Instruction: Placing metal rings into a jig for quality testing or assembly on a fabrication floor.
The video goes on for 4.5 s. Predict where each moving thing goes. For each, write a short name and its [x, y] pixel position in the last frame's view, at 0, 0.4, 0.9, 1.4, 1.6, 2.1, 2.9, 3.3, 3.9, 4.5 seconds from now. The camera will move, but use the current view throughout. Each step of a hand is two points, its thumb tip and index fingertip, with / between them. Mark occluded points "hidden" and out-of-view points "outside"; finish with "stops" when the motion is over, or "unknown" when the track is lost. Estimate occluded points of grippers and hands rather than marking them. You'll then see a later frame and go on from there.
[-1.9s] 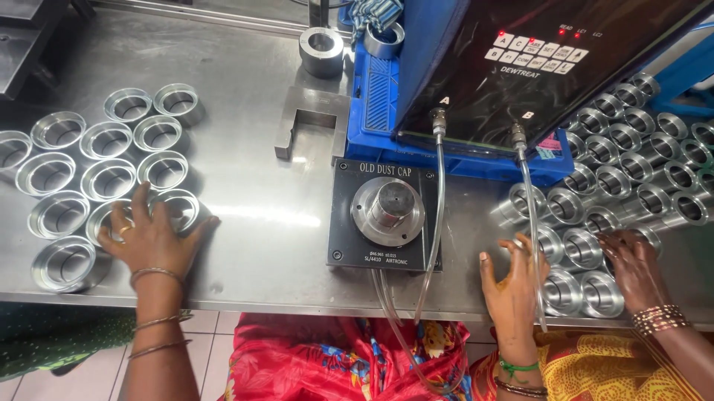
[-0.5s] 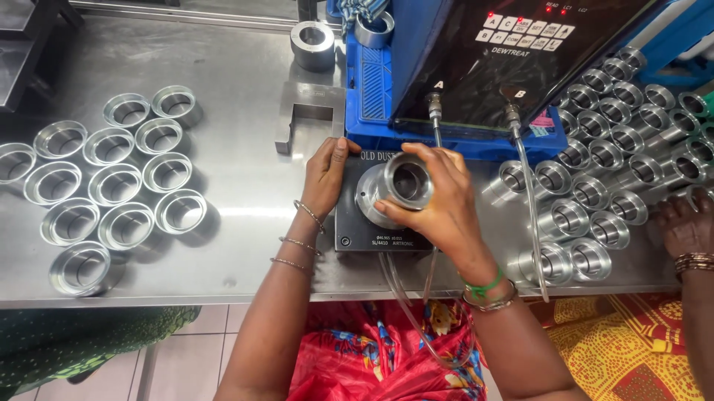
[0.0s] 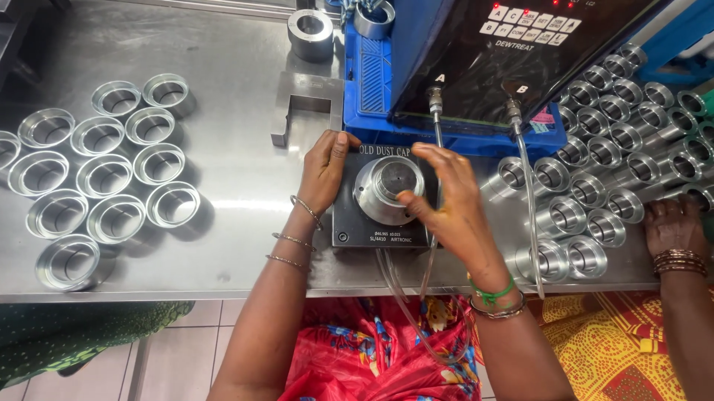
flanged steel ring: [395, 182] [402, 186] [403, 179] [408, 171] [356, 121] [310, 154] [308, 122] [289, 153] [203, 147] [207, 150]
flanged steel ring: [510, 175] [506, 179] [501, 207] [488, 223] [486, 225] [484, 223] [480, 225] [486, 228] [391, 176] [395, 185]
left hand: [343, 135]/[355, 145] [436, 216]/[409, 159] [390, 208]/[369, 149] [428, 204]/[408, 147] [393, 153]/[354, 116] [328, 178]/[307, 161] [317, 147]/[311, 137] [312, 171]/[288, 158] [230, 155]/[215, 134] [415, 209]/[391, 163]
right hand: [393, 204]/[418, 150] [463, 210]/[492, 188] [470, 235]/[486, 213] [460, 237]/[483, 218] [460, 235]/[484, 215] [459, 234]/[483, 212] [456, 234]/[482, 212] [463, 235]/[492, 216] [367, 196]/[400, 158] [479, 249]/[498, 227]

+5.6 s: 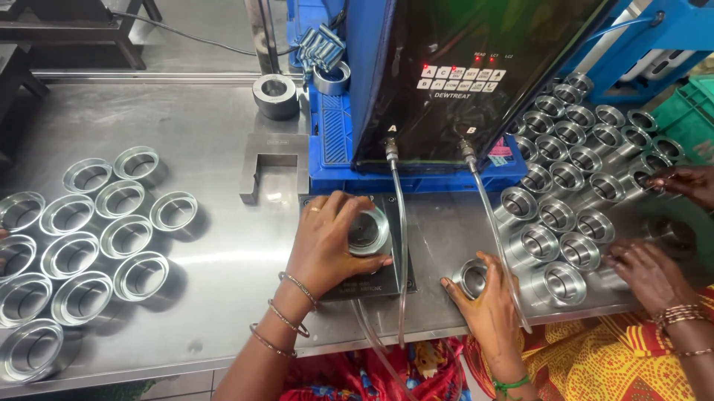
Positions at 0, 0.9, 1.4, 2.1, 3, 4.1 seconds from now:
flanged steel ring: [365, 229] [277, 200] [275, 180] [176, 229] [188, 240] [188, 240]
flanged steel ring: [477, 277] [473, 277] [472, 280] [352, 221] [353, 229] [353, 229]
left hand: [389, 262]/[368, 206] [289, 227]/[287, 213] [287, 204]/[275, 191] [209, 220]/[207, 209] [338, 75]/[335, 58] [347, 150]/[345, 139]
right hand: [442, 283]/[480, 252] [443, 281]/[474, 256] [444, 283]/[476, 254] [321, 243]/[335, 193] [414, 295]/[421, 282] [422, 289]/[430, 282]

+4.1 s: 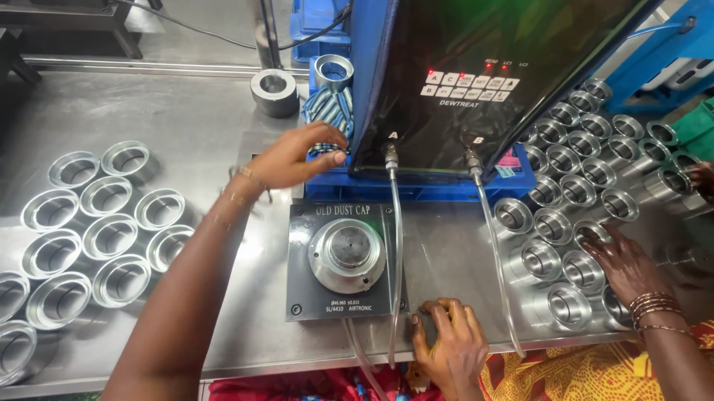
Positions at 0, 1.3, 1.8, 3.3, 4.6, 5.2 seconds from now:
flanged steel ring: [160, 211] [160, 211] [160, 211] [153, 213] [68, 211] [68, 211]
flanged steel ring: [349, 247] [318, 213] [273, 232] [205, 215] [123, 207] [123, 207]
flanged steel ring: [539, 260] [474, 280] [471, 281] [468, 283] [400, 269] [342, 259]
flanged steel ring: [121, 281] [121, 281] [121, 281] [111, 291] [28, 300] [28, 300]
left hand: [343, 163]/[342, 151] [351, 255]/[313, 213] [289, 261]/[277, 247] [222, 237]/[192, 225] [310, 204]/[320, 201] [293, 203]/[314, 211]
right hand: [418, 316]/[426, 309] [442, 290]/[475, 258] [442, 288]/[471, 259] [441, 289]/[468, 258] [371, 284]/[411, 220] [322, 290]/[347, 226]

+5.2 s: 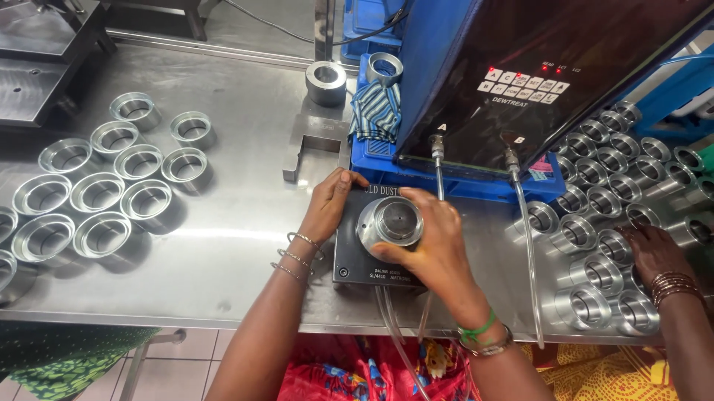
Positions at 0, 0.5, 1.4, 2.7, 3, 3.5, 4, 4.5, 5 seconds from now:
flanged steel ring: [396, 222] [410, 219] [418, 223] [322, 168] [322, 160] [264, 183] [198, 201] stops
flanged steel ring: [588, 306] [588, 306] [518, 274] [511, 273] [511, 275] [488, 276] [406, 217] [401, 219] [413, 221]
left hand: [348, 173]/[362, 185] [425, 262]/[416, 197] [426, 266]/[422, 201] [333, 198]/[326, 180] [330, 187]/[319, 172] [289, 194]/[273, 175] [264, 177]/[264, 161] [292, 168]/[284, 161] [436, 261]/[424, 195]
right hand: [371, 251]/[399, 196] [501, 266]/[530, 255] [486, 275]/[519, 254] [482, 276]/[514, 254] [478, 278]/[520, 254] [469, 283]/[492, 250] [380, 235]/[404, 186] [401, 242]/[425, 192] [486, 244]/[521, 228]

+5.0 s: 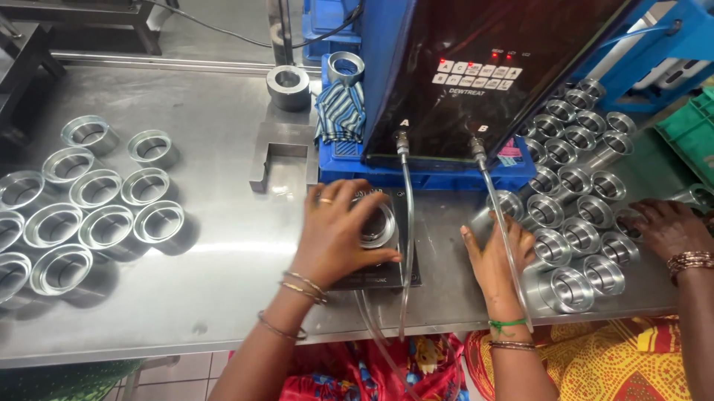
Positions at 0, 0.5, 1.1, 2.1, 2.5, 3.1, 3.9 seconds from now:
flanged steel ring: [374, 223] [373, 222] [282, 172] [286, 169] [285, 169] [259, 207] [230, 207]
flanged steel ring: [503, 207] [477, 239] [473, 240] [469, 243] [372, 221] [359, 215] [355, 225]
left hand: [400, 260]/[382, 195] [396, 263]/[376, 197] [315, 193]/[280, 174] [298, 195]/[285, 182] [306, 198]/[286, 184] [287, 215]/[265, 212] [259, 211]/[236, 208]
right hand: [460, 234]/[492, 215] [446, 244]/[477, 218] [447, 247]/[475, 221] [443, 250]/[468, 222] [350, 241]/[366, 191] [336, 244]/[354, 196] [335, 272]/[355, 198]

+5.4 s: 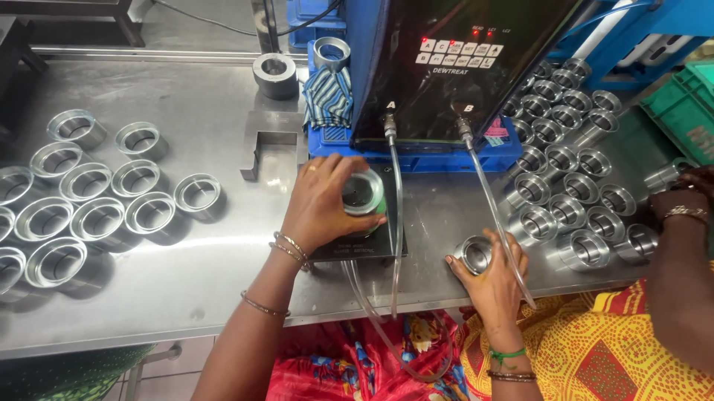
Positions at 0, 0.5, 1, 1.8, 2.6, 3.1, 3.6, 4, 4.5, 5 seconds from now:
flanged steel ring: [359, 190] [256, 177] [275, 183] [272, 156] [196, 224] [194, 230] stops
flanged steel ring: [477, 255] [461, 248] [350, 190] [354, 195] [354, 195] [359, 197] [357, 199] [359, 191] [259, 179] [269, 172]
flanged steel ring: [537, 223] [537, 223] [537, 223] [533, 224] [467, 243] [468, 243] [471, 243] [470, 243] [472, 242] [449, 235]
left hand: [384, 220]/[363, 164] [284, 184]/[255, 180] [293, 204]/[284, 190] [285, 179]/[283, 164] [230, 231]/[195, 214] [379, 227]/[362, 173] [372, 234]/[359, 172] [383, 224]/[364, 170] [287, 197]/[260, 178] [289, 197]/[279, 181]
right hand: [449, 259]/[484, 234] [445, 256]/[461, 223] [324, 211]/[342, 158] [479, 239]/[515, 221] [442, 252]/[472, 222] [443, 253]/[473, 223] [444, 253]/[473, 223] [443, 253]/[473, 222] [444, 251]/[474, 220] [431, 244]/[454, 211]

